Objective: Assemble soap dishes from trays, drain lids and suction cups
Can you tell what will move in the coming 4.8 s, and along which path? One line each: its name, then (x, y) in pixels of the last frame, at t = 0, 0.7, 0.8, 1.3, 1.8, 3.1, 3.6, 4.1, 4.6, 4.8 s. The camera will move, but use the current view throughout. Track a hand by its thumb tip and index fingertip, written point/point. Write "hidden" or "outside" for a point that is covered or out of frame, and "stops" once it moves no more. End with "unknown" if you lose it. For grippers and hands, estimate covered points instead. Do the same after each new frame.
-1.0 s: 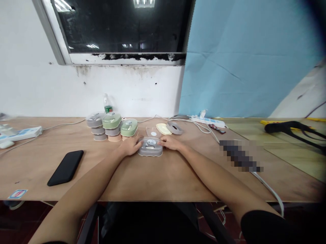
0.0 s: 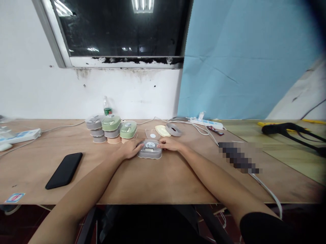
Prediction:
clear plastic lid with round sticker: (150, 145) (149, 133) (143, 126) (130, 122) (128, 121) stops
grey slotted drain lid: (150, 150) (148, 137) (142, 129) (130, 125) (128, 125) stops
cream soap dish tray: (162, 131) (162, 131) (162, 131) (162, 131) (162, 131) (164, 127) (149, 150) stops
left hand: (143, 143)/(145, 138) (144, 146)/(141, 128) (141, 138)/(134, 124) (131, 131)/(122, 120) (130, 129)/(122, 119) (149, 155)/(149, 148) (148, 150)/(148, 139) (146, 149)/(150, 147) (149, 152)/(147, 141) (149, 152)/(149, 143)
right hand: (156, 146)/(163, 147) (161, 132)/(163, 141) (160, 134)/(163, 141) (156, 140)/(160, 143) (157, 139)/(159, 142) (168, 130)/(167, 130) (158, 138)/(159, 141) (156, 142)/(157, 140) (161, 131)/(162, 134) (160, 138)/(159, 132)

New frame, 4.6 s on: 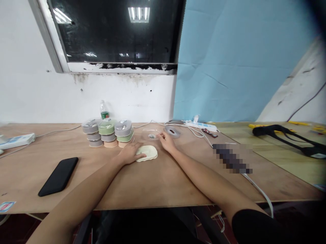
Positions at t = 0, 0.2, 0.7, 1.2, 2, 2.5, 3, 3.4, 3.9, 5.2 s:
clear plastic lid with round sticker: (152, 135) (151, 137) (150, 137) (150, 137) (150, 137) (153, 139) (148, 139) (149, 147) (149, 146) (140, 138)
grey slotted drain lid: (172, 131) (172, 131) (171, 132) (150, 141) (147, 153) (148, 152) (148, 152) (150, 152) (149, 150) (140, 142)
cream soap dish tray: (147, 153) (148, 154) (148, 155) (147, 159) (147, 159) (147, 159) (147, 159) (149, 160) (149, 158) hidden
left hand: (146, 156)/(144, 145) (146, 156)/(146, 146) (146, 159)/(147, 146) (142, 146)/(137, 131) (137, 150)/(134, 153) (141, 146)/(138, 146) (140, 143)/(136, 131) (144, 150)/(135, 152) (141, 146)/(135, 151) (141, 150)/(136, 152)
right hand: (158, 135)/(159, 137) (157, 141)/(156, 136) (174, 138)/(175, 136) (161, 136)/(161, 141) (153, 147)/(150, 145) (156, 144)/(158, 142) unknown

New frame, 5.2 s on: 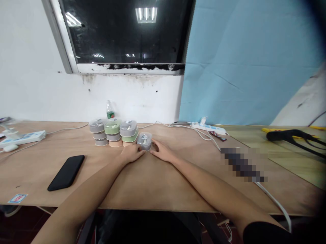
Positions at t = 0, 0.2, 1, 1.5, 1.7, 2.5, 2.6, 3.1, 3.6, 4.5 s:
right hand: (151, 151)/(151, 138) (152, 151)/(151, 138) (151, 152)/(150, 148) (151, 152)/(150, 145) (151, 152)/(150, 145) (151, 152)/(150, 146) (151, 152)/(150, 146) (151, 149)/(153, 136) (147, 145)/(146, 137) (148, 144)/(146, 137)

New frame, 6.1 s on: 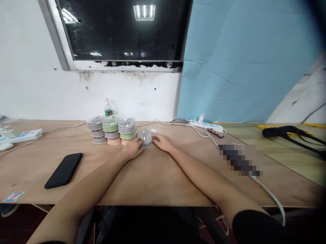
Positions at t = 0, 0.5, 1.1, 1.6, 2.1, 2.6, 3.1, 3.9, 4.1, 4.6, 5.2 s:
grey slotted drain lid: (145, 138) (144, 134) (145, 133) (145, 127) (146, 130) (147, 131) (146, 131) (147, 132) (148, 131) (164, 116) (179, 130)
cream soap dish tray: (146, 147) (147, 144) (145, 139) (141, 140) (173, 125) (167, 132) (169, 132) stops
left hand: (144, 148)/(145, 142) (144, 144)/(145, 141) (144, 143)/(145, 140) (142, 140)/(143, 136) (144, 143)/(145, 139) (144, 143)/(144, 140) (144, 143)/(145, 140) (144, 143)/(144, 140) (143, 142)/(144, 140) (145, 146)/(148, 137) (147, 151)/(148, 148)
right hand: (154, 140)/(150, 136) (153, 137)/(151, 138) (150, 140)/(150, 135) (147, 141)/(148, 136) (176, 128)/(177, 123) (164, 136)/(163, 131) (155, 137)/(154, 133) (166, 134)/(169, 131) (157, 134)/(158, 130) (160, 129)/(160, 130) (182, 136)/(180, 134)

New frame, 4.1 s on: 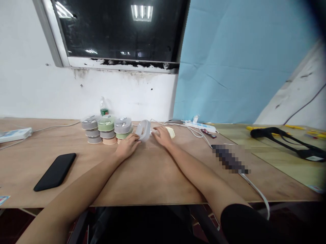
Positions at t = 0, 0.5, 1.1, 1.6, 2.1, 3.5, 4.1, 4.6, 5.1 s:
clear plastic lid with round sticker: (123, 122) (123, 122) (123, 122) (123, 122) (123, 122) (147, 147) (149, 124) (146, 131) (146, 130)
grey slotted drain lid: (123, 126) (123, 126) (123, 126) (123, 126) (123, 126) (147, 151) (144, 148) (145, 149) (144, 146)
grey slotted drain lid: (144, 131) (160, 116) (174, 130) (171, 129) stops
cream soap dish tray: (170, 132) (170, 132) (170, 132) (159, 131) stops
left hand: (139, 142)/(140, 139) (141, 145)/(144, 137) (142, 151)/(144, 148) (142, 152)/(143, 149) (142, 151)/(143, 149) (147, 162)/(149, 142) (142, 145)/(139, 130) (145, 163)/(146, 147) (145, 158)/(146, 144)
right hand: (153, 133)/(153, 129) (156, 129)/(156, 129) (177, 136)/(175, 134) (158, 136)/(157, 131) (156, 136)/(153, 131) (149, 138)/(146, 139) (156, 122)/(156, 117) (150, 134)/(146, 130) (150, 134)/(147, 129)

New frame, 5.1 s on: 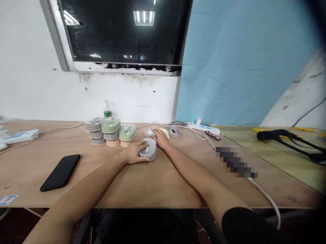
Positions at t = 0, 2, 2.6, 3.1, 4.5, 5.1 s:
grey slotted drain lid: (148, 148) (145, 137) (145, 138) (146, 140) (174, 128) (175, 127)
left hand: (148, 161)/(149, 146) (146, 153)/(146, 136) (146, 153)/(147, 137) (145, 152)/(147, 138) (136, 139)/(134, 130) (134, 138)/(134, 132)
right hand: (153, 136)/(150, 130) (166, 132)/(164, 136) (161, 136)/(159, 135) (153, 139)/(151, 129) (178, 130)/(177, 133) (177, 129)/(178, 129)

